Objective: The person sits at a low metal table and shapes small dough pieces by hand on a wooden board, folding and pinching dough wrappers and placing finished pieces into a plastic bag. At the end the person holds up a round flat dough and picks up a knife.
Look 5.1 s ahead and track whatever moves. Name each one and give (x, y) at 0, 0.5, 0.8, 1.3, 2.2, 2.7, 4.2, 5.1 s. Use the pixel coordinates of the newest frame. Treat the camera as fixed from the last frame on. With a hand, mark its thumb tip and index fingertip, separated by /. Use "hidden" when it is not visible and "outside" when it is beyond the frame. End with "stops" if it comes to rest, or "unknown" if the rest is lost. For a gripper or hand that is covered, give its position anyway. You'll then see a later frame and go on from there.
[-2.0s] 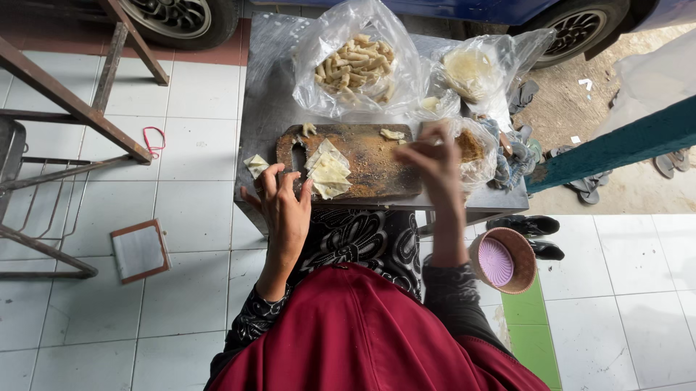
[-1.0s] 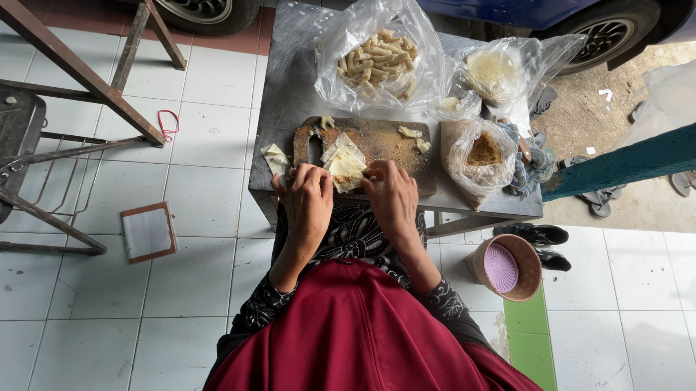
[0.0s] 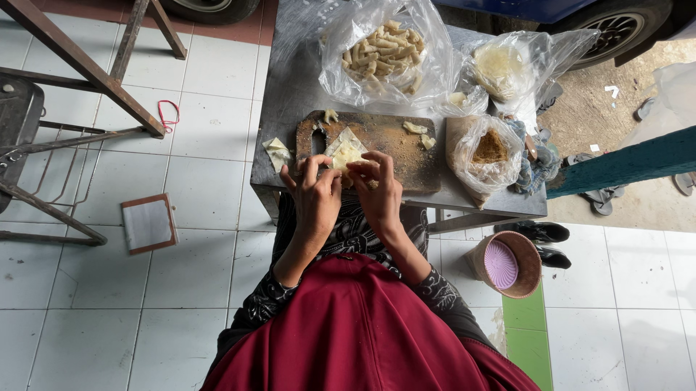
left hand: (339, 179)/(336, 176) (340, 174)/(336, 173) (343, 170)/(334, 165) (342, 173)/(338, 168) (341, 167)/(336, 162) (343, 169)/(339, 164) (342, 160)/(337, 158) (341, 155)/(338, 149)
right hand: (353, 172)/(368, 155) (346, 188)/(349, 171) (347, 169)/(357, 149) (350, 170)/(354, 162) (347, 172)/(350, 161) (350, 171)/(352, 160) (349, 167)/(353, 158) (352, 158)/(356, 151)

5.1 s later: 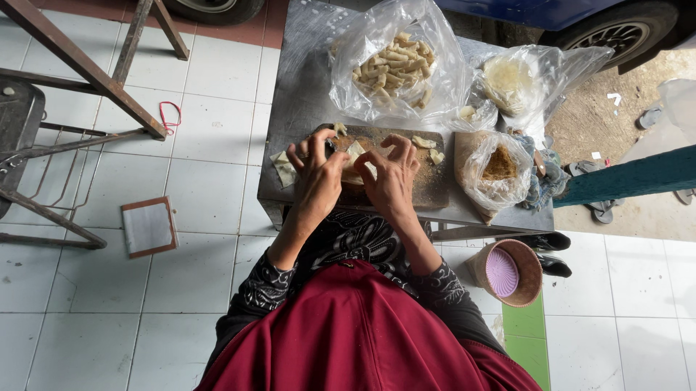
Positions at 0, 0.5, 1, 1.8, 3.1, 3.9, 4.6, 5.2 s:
pale dough wrapper: (357, 159) (355, 151) (372, 136) (359, 162) hidden hidden hidden hidden
left hand: (347, 164)/(343, 158) (338, 176)/(339, 155) (335, 169)/(343, 159) (355, 165)/(354, 144) (370, 75)/(366, 55) (328, 172)/(321, 171) (321, 170)/(314, 169) (334, 173)/(324, 173)
right hand: (357, 167)/(361, 161) (352, 142)/(370, 136) (375, 147)/(376, 139) (372, 156)/(365, 158) (363, 170)/(367, 163) (360, 177)/(354, 170) (461, 165)/(473, 149) (410, 146)/(420, 142)

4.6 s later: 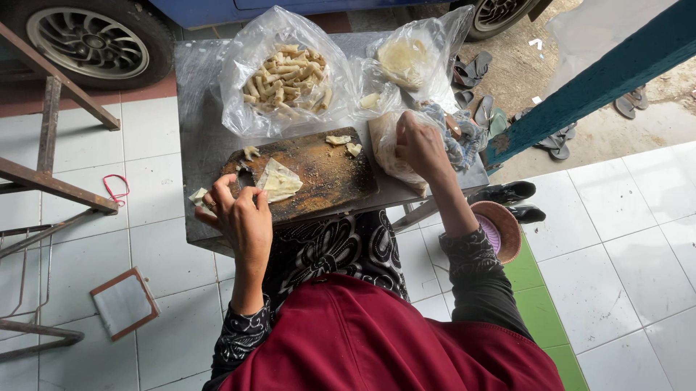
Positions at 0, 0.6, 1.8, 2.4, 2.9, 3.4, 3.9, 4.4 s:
left hand: (265, 195)/(257, 196) (278, 193)/(268, 197) (288, 183)/(285, 176) (287, 192)/(285, 194) (287, 181)/(279, 181) (289, 186)/(282, 185) (290, 179)/(282, 177) (291, 177)/(280, 176)
right hand: (399, 148)/(404, 130) (338, 146)/(347, 140) (309, 178)/(318, 156) (303, 195)/(303, 169) (293, 175)/(296, 152) (296, 179)/(299, 161) (294, 176)/(299, 162) (292, 177)/(295, 169)

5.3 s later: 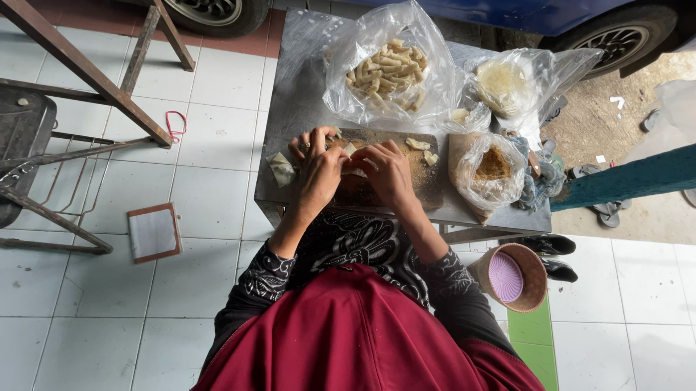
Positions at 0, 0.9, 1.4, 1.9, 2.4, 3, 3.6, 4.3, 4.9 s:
pale dough wrapper: (352, 161) (351, 150) (385, 132) hidden hidden hidden hidden hidden hidden
left hand: (344, 158)/(343, 156) (340, 161)/(338, 146) (348, 166)/(341, 155) (341, 168)/(328, 164) (335, 162)/(332, 167) (332, 170)/(330, 158) (341, 161)/(341, 149) (353, 164)/(353, 146) (354, 160)/(346, 159)
right hand: (352, 163)/(355, 154) (354, 152)/(361, 142) (394, 130)/(389, 132) (452, 92)/(461, 72) (476, 171)/(479, 162) (399, 154)/(407, 148) (375, 166)/(384, 150) (371, 164)/(384, 145) (367, 164)/(379, 150)

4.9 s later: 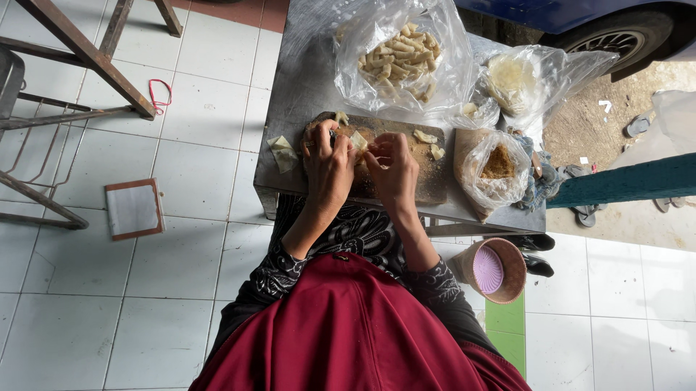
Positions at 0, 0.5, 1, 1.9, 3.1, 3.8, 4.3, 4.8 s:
pale dough wrapper: (360, 144) (355, 142) (355, 137) (354, 145) (353, 142) (350, 139) (352, 142) (360, 161)
left hand: (354, 148)/(347, 147) (348, 156)/(343, 158) (348, 144)/(346, 138) (351, 155)/(344, 153) (342, 142)/(339, 143) (336, 139)/(334, 136) (354, 145)/(349, 131) (365, 173)/(364, 157)
right hand: (367, 153)/(380, 139) (360, 163)/(369, 138) (356, 146)/(366, 129) (359, 159)/(361, 152) (356, 145)/(360, 138) (352, 148)/(356, 137) (357, 154)/(357, 141) (371, 167)/(363, 164)

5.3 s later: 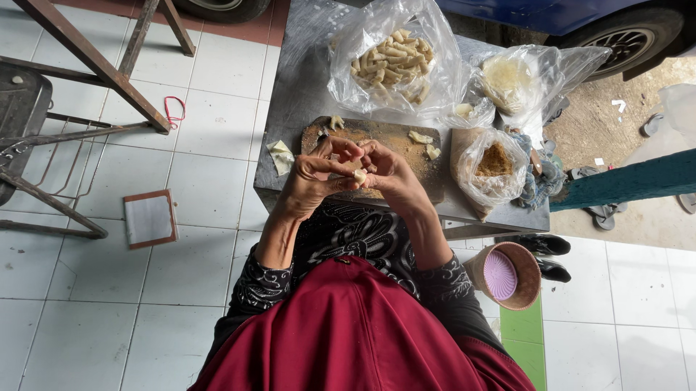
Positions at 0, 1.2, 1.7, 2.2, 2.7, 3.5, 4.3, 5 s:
pale dough wrapper: (359, 175) (365, 159) (363, 174) (365, 171) (360, 169) hidden hidden hidden
folded dough wrapper sheet: hidden hidden hidden hidden hidden hidden (457, 126) (362, 174)
left hand: (356, 188)/(358, 175) (367, 167)/(359, 154) (360, 181)/(358, 169) (364, 177)/(363, 167) (363, 172)/(361, 160) (371, 110)/(366, 84) (311, 163)/(312, 148) (355, 176)/(352, 171)
right hand: (362, 182)/(356, 154) (364, 169)/(383, 142) (379, 165)/(383, 146) (369, 168)/(385, 147) (378, 164)/(390, 141) (462, 117)/(461, 105) (461, 126)/(448, 115) (369, 177)/(376, 156)

